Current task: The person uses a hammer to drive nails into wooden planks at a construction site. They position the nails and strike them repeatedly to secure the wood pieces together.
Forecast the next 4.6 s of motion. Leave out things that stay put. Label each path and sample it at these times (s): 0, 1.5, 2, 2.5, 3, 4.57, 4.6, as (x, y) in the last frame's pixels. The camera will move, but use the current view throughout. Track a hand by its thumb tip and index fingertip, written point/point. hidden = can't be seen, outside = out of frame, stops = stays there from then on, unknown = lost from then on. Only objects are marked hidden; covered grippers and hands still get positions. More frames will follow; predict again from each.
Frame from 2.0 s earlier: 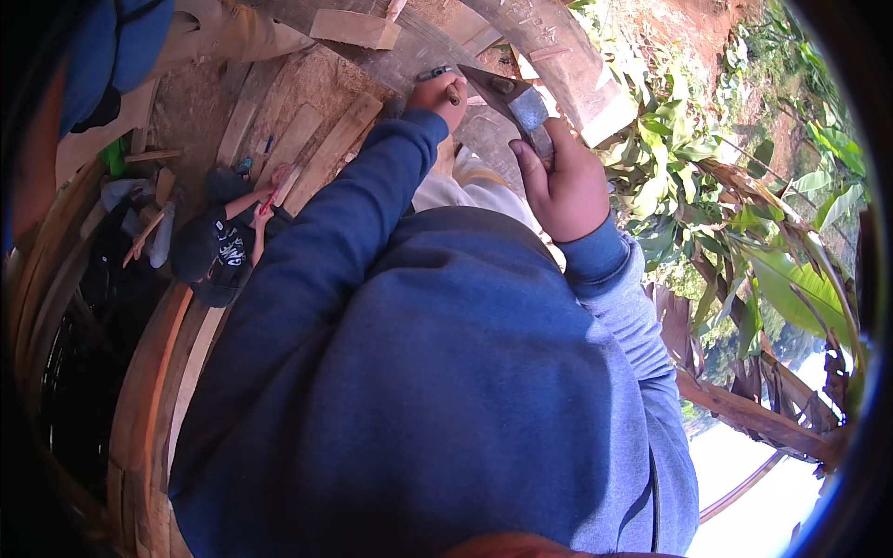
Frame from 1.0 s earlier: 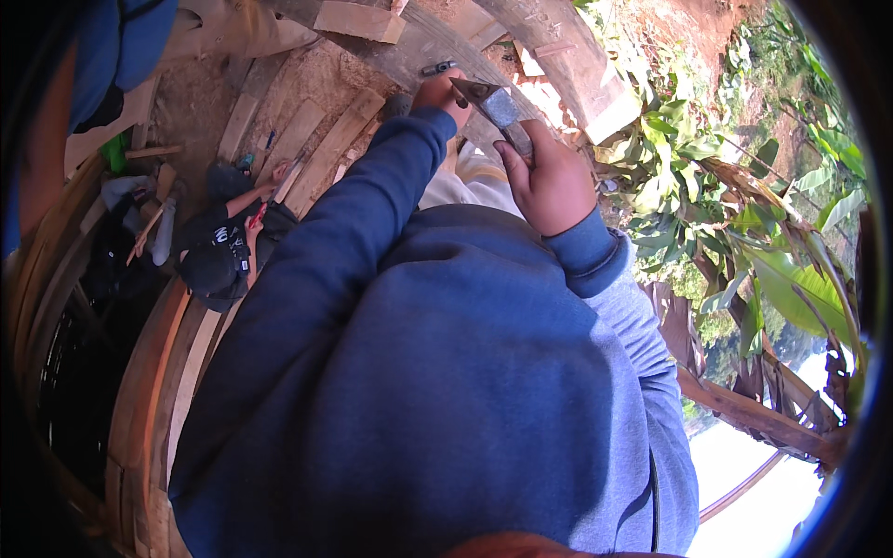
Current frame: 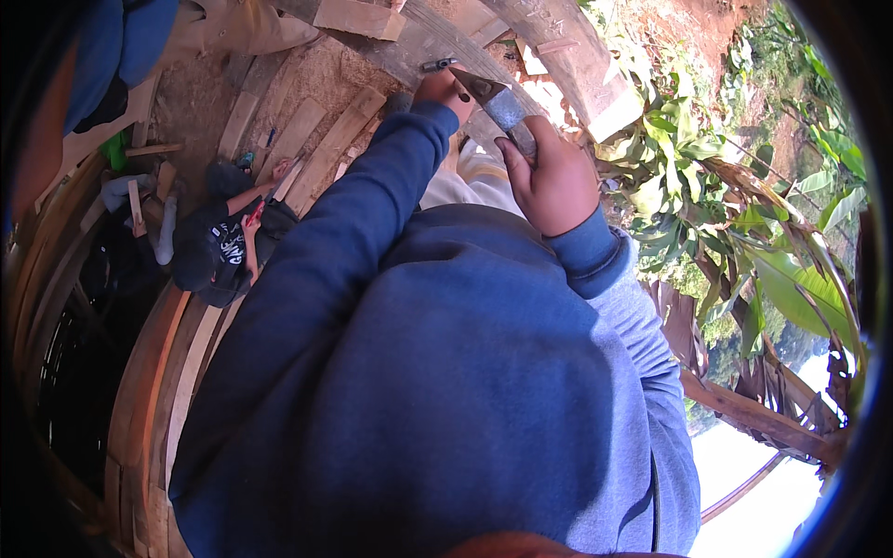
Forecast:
steel hatchet with wooden handle: (509, 117) (498, 127) (459, 169) (463, 156) (443, 166) (430, 163) (429, 162)
slim wooden peg: (463, 95) (451, 104) (435, 107) (437, 110) (424, 113) (414, 113) (415, 111)
left hand: (472, 83)/(467, 81) (466, 77)/(464, 82) (457, 78)/(456, 84) (454, 81)/(455, 85) (451, 79)/(453, 84) stops
right hand: (497, 146)/(519, 125) (495, 151)/(517, 130) (485, 198)/(495, 167) (483, 187)/(498, 169) (476, 200)/(486, 171) (475, 180)/(486, 158) (474, 181)/(485, 158)

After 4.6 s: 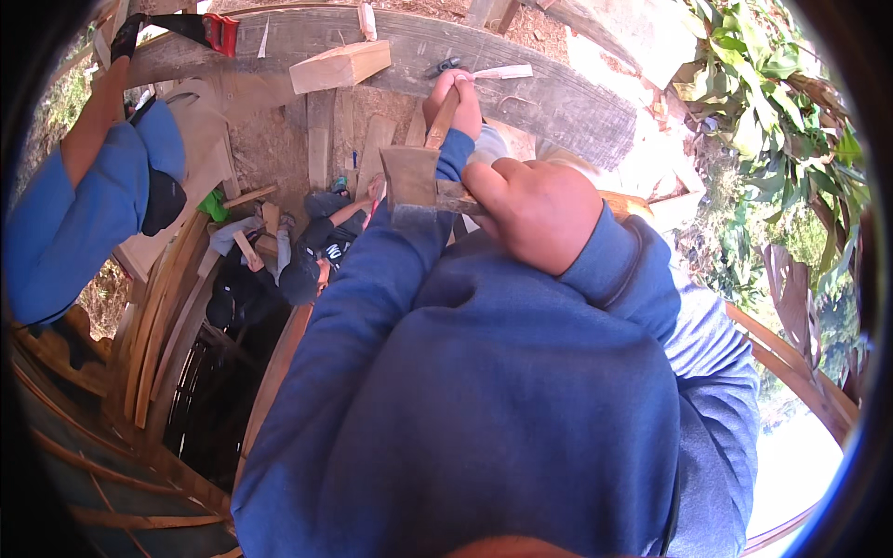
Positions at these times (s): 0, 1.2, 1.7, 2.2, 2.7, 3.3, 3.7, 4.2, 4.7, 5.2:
steel hatchet with wooden handle: (431, 193) (444, 172) (438, 176) (429, 204) (441, 174) (442, 171) (443, 182) (447, 166) stops
right hand: (490, 195)/(491, 168) (493, 195)/(506, 170) (488, 197)/(496, 171) (479, 215)/(487, 191) (484, 193)/(496, 167) stops

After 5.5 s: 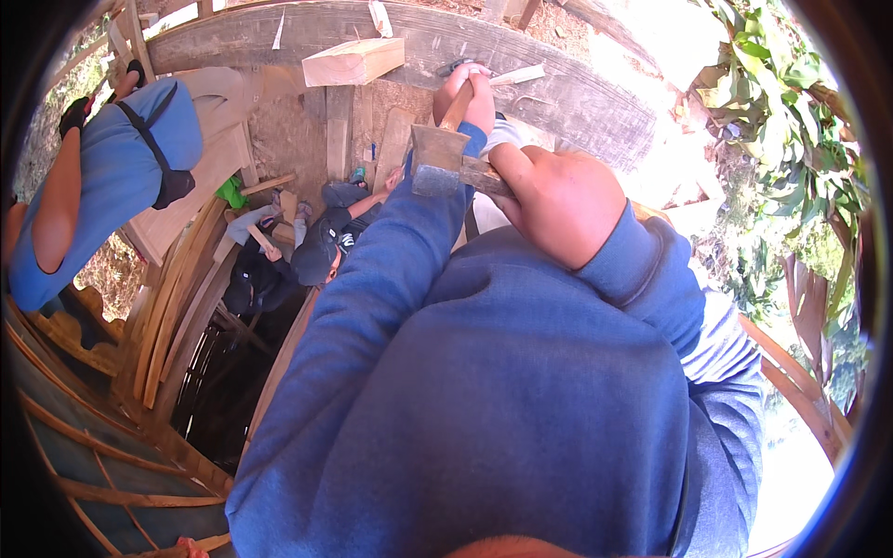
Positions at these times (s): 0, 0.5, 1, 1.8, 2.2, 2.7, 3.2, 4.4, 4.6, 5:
steel hatchet with wooden handle: (455, 169) (479, 150) (461, 175) (459, 178) (464, 169) (448, 175) (451, 178) (457, 173) (496, 115) (659, 52)
slim wooden peg: (458, 106) (467, 99) (462, 110) (464, 113) (462, 107) (456, 110) (451, 108) (454, 108) (461, 87) (463, 79)
right hand: (504, 191)/(512, 165) (525, 195)/(527, 173) (515, 200)/(516, 179) (513, 200)/(516, 178) (511, 200)/(518, 179) (501, 195)/(510, 172) (498, 198)/(509, 170) (506, 187)/(513, 166) (522, 149)/(532, 125) (645, 97)/(652, 87)

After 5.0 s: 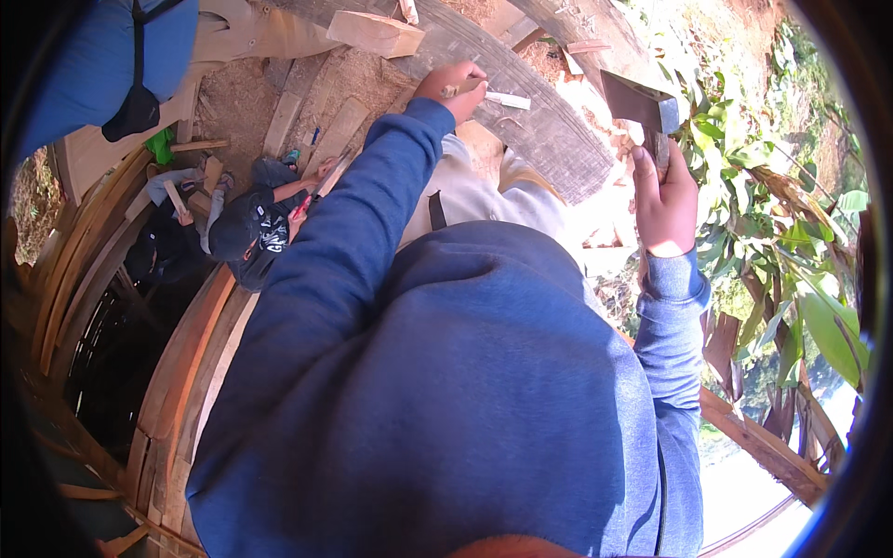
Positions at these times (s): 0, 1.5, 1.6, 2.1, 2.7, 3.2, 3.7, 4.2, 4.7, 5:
steel hatchet with wooden handle: (654, 120) (549, 125) (537, 123) (534, 118) (531, 114) (548, 118) (515, 107) (527, 104) (516, 112) (521, 107)
slim wooden peg: (460, 88) (503, 94) (498, 97) stops
left hand: (486, 85)/(482, 80) (499, 93)/(499, 87) (499, 92)/(498, 87) (493, 93)/(497, 86) (497, 99)/(503, 80) (496, 97)/(497, 90) (492, 87)/(496, 77) (490, 88)/(495, 82) (497, 96)/(495, 83) (494, 94)/(492, 79)
right hand: (633, 149)/(636, 143) (529, 162)/(549, 134) (527, 162)/(548, 135) (527, 156)/(544, 131) (528, 151)/(544, 131) (534, 154)/(553, 128) (516, 152)/(534, 121) (519, 146)/(537, 115) stops

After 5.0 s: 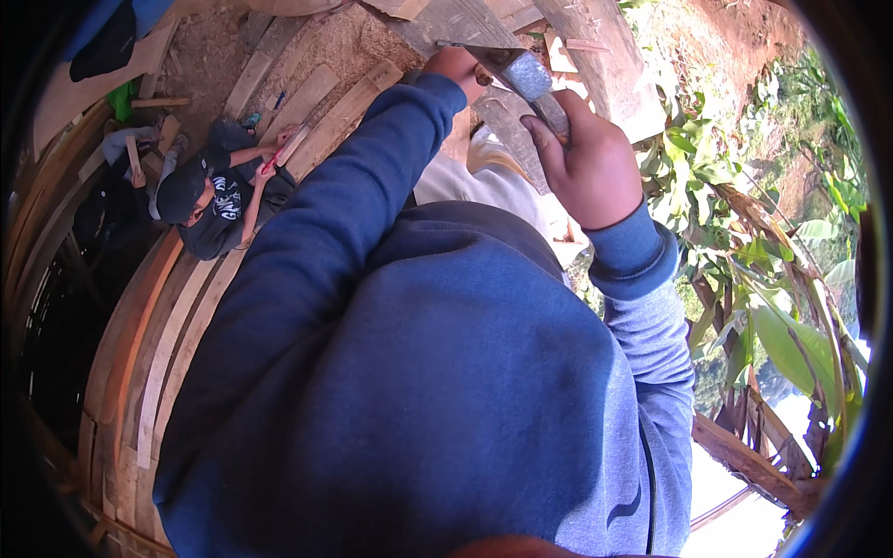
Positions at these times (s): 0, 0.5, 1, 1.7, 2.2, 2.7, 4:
steel hatchet with wooden handle: (532, 86) (539, 85) (522, 87) (546, 76) (510, 81) (506, 84) (540, 79)
right hand: (526, 127)/(546, 102) (534, 120)/(553, 101) (520, 124)/(539, 97) (531, 122)/(551, 97) (515, 119)/(533, 92) (506, 124)/(530, 95) (530, 117)/(551, 103)

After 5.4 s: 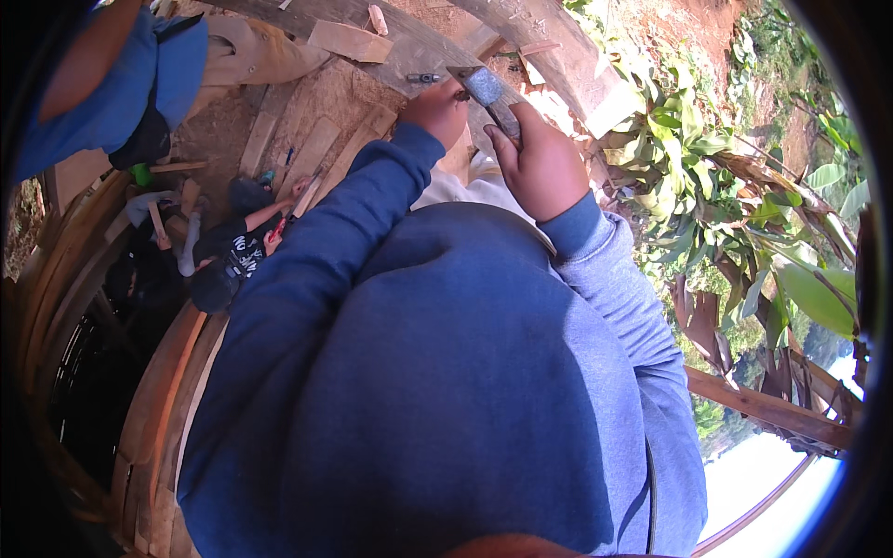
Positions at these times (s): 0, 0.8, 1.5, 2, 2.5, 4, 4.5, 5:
steel hatchet with wooden handle: (491, 98) (508, 105) (494, 99) (488, 99) (484, 104) (494, 106) (560, 96) (563, 32)
slim wooden peg: (460, 95) (464, 100) (462, 101) (459, 104) (460, 106) (468, 104) (472, 111) (497, 152)
left hand: (460, 96)/(461, 88) (465, 104)/(469, 93) (460, 109)/(461, 99) (462, 114)/(458, 108) (459, 115)/(457, 107) (461, 104)/(463, 100) (482, 122)/(491, 114) (496, 157)/(493, 150)
right hand: (489, 129)/(507, 113) (501, 141)/(521, 126) (484, 136)/(505, 124) (483, 137)/(503, 127) (483, 135)/(504, 124) (494, 141)/(512, 131) (536, 132)/(546, 124) (508, 109)/(527, 61)

